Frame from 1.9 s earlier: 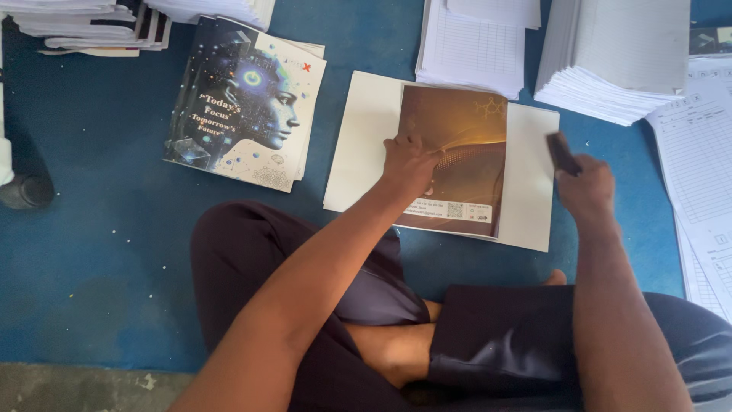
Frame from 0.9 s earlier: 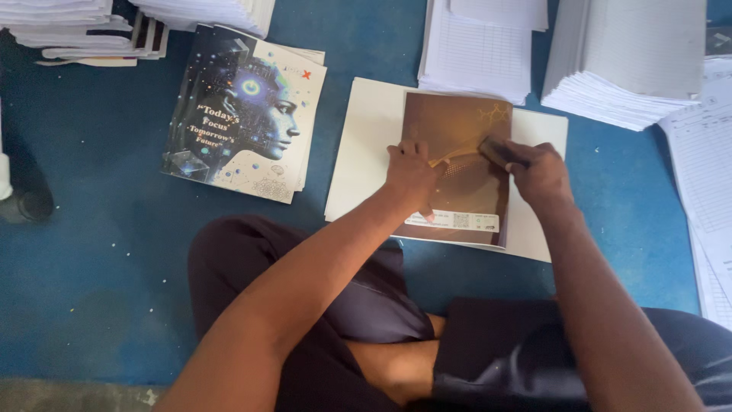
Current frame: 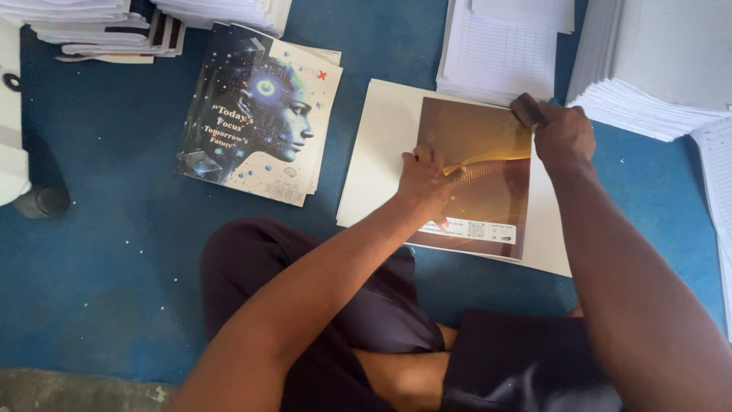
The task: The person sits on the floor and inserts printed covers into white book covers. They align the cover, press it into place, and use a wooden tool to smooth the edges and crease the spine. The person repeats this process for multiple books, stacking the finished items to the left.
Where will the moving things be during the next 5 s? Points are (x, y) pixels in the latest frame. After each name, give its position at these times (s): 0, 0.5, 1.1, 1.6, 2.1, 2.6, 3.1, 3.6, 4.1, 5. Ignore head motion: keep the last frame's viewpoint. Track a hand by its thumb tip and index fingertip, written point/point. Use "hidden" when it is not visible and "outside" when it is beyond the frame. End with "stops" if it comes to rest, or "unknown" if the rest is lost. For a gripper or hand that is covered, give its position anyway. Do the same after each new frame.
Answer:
wooden creasing tool: (535, 117) (525, 153) (515, 215) (513, 259) (512, 273) (566, 242) (618, 222) (625, 226) stops
brown printed cover with white inside: (474, 179) (475, 179) (473, 179) (472, 182) (472, 184) (470, 181) (472, 180) (470, 176) (470, 165) (437, 91)
left hand: (442, 230)/(459, 168) (443, 233)/(454, 163) (443, 230)/(451, 162) (441, 229)/(450, 164) (441, 231)/(450, 165) (440, 231)/(445, 167) (443, 232)/(443, 171) (442, 230)/(444, 168) (484, 196)/(461, 174) (410, 150)/(395, 146)
right hand: (536, 127)/(542, 102) (532, 159)/(525, 139) (525, 213)/(515, 193) (519, 253)/(509, 234) (519, 266)/(502, 246) (556, 231)/(561, 212) (620, 208)/(630, 193) (517, 205)/(528, 194) (522, 188)/(516, 185) (561, 166)/(493, 189)

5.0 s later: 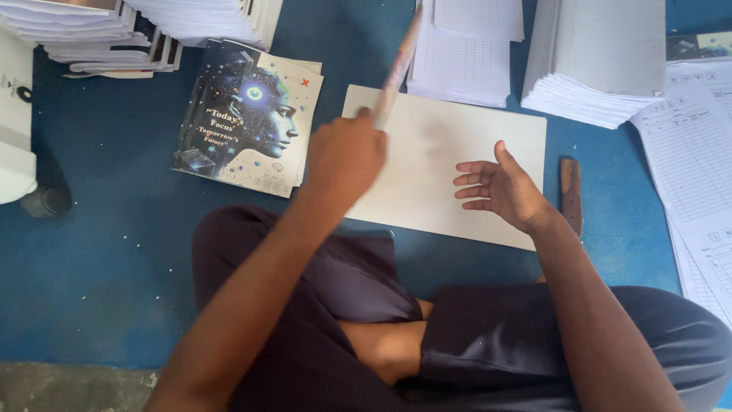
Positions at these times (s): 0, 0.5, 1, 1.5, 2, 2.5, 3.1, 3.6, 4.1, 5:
brown printed cover with white inside: (395, 80) (285, 93) (262, 101) (268, 122) (259, 122) stops
brown printed cover with white inside: (440, 167) (440, 167) (440, 167) (440, 167) (440, 167) (440, 167) (435, 163) (436, 167) (449, 168) (489, 158)
left hand: (377, 130)/(365, 130) (225, 91)/(228, 84) (203, 116)/(202, 87) (249, 157)/(208, 116) (238, 151)/(209, 126) (323, 140)/(316, 146) (344, 141)/(333, 138) (346, 144)/(345, 141) (351, 149)/(351, 147) (378, 158)/(381, 139)
right hand: (505, 140)/(457, 171) (502, 147)/(463, 174) (486, 187)/(498, 182) (485, 192)/(495, 186) (482, 192)/(493, 186) (485, 188)/(499, 171) (466, 188)/(499, 170) (512, 169)/(542, 166) (549, 180)/(558, 182) (617, 113)/(578, 120)

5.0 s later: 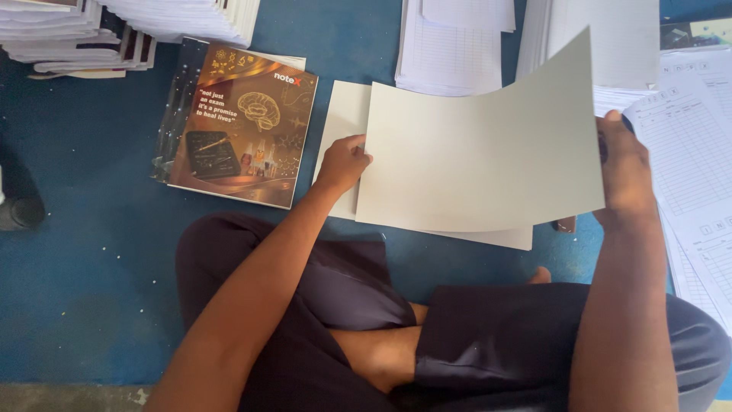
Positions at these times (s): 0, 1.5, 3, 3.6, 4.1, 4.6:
brown printed cover with white inside: (483, 160) (449, 160) (442, 165) stops
left hand: (369, 159)/(371, 139) (400, 152)/(381, 170) (397, 167)/(385, 153) (394, 165)/(385, 150) (393, 165)/(385, 151) (391, 162)/(397, 146)
right hand: (615, 114)/(575, 120) (438, 174)/(453, 138) (447, 171)/(469, 137) (446, 172)/(467, 137) (445, 174)/(467, 140) (441, 175)/(462, 142)

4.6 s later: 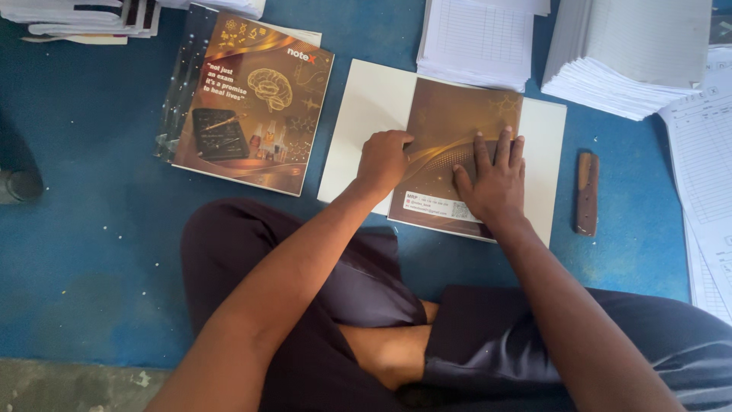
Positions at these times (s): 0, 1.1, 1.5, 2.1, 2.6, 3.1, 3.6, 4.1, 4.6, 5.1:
wooden creasing tool: (587, 192) (587, 192) (589, 185) (553, 157) (499, 182) (506, 163) (515, 133) (517, 115) (523, 103) (518, 107)
left hand: (404, 153)/(411, 137) (426, 183)/(420, 146) (424, 183)/(420, 154) (425, 178)/(431, 146) (434, 189)/(436, 151) (431, 192)/(437, 147) stops
right hand: (456, 170)/(480, 135) (478, 156)/(491, 137) (578, 190)/(590, 173) (549, 168)/(555, 146) (500, 190)/(502, 163) (505, 172)/(511, 147) (512, 144)/(519, 126) (519, 126)/(528, 107) (521, 116)/(526, 101) (520, 117)/(522, 105)

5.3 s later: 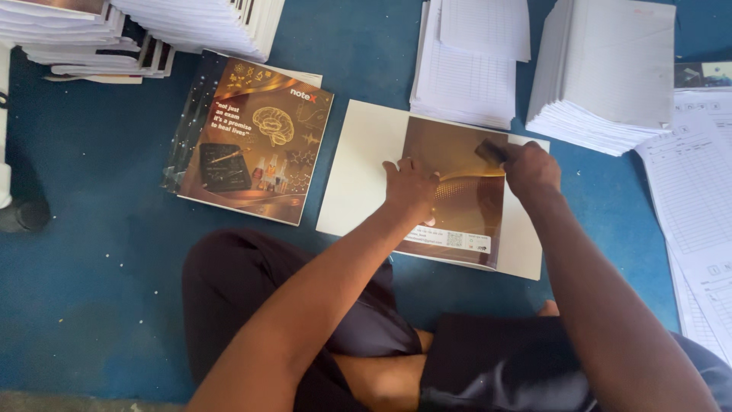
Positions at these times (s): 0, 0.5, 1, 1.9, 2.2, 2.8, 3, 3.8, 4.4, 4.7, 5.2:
wooden creasing tool: (499, 156) (493, 199) (487, 230) (483, 266) (484, 271) (575, 224) (588, 224) (596, 221) stops
brown printed cover with white inside: (452, 192) (450, 191) (449, 192) (452, 192) (452, 192) (449, 192) (450, 192) (448, 190) (458, 187) (464, 181) (456, 154)
left hand: (428, 222)/(434, 175) (427, 225)/(433, 177) (428, 225)/(432, 177) (429, 223)/(433, 175) (429, 222)/(434, 175) (427, 222)/(433, 173) (428, 221)/(433, 173) (429, 222)/(436, 171) (446, 219)/(452, 170) (522, 226)/(486, 164) (485, 181)/(473, 161)
right hand: (504, 164)/(504, 151) (498, 202)/(490, 185) (494, 229)/(479, 214) (497, 267)/(486, 254) (497, 273)/(490, 261) (568, 214)/(576, 201) (581, 212)/(587, 200) (497, 199)/(508, 193) (503, 190)/(501, 192) (507, 179)/(509, 181) (525, 159)/(503, 188)

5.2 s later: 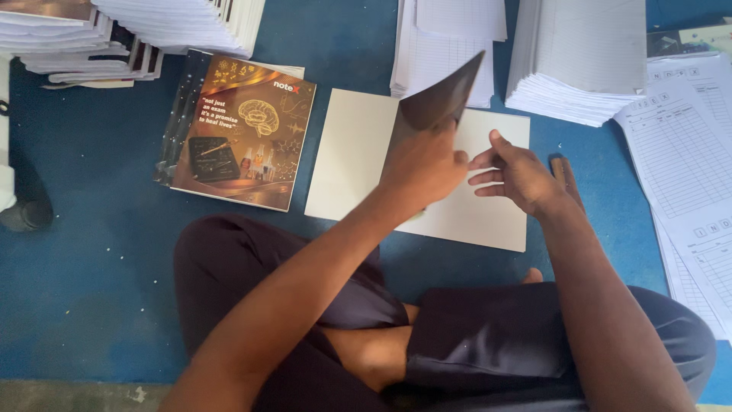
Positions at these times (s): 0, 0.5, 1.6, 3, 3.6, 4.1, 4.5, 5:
brown printed cover with white inside: (429, 132) (374, 124) (235, 124) (246, 135) stops
white cover sheet: (417, 169) (417, 169) (417, 169) (418, 168) (419, 166) (423, 170) (430, 174) (439, 177)
left hand: (455, 154)/(445, 137) (354, 123)/(353, 120) (202, 135)/(183, 102) (325, 155)/(317, 158) (329, 152)/(321, 143) (336, 154)/(331, 153) (339, 159)/(332, 160) (334, 160)/(334, 155)
right hand: (497, 133)/(479, 164) (470, 163)/(470, 190) (466, 169)/(468, 190) (506, 181)/(527, 191) (507, 179)/(527, 193) (515, 177)/(532, 192) (518, 184)/(534, 181) (534, 176)/(542, 175)

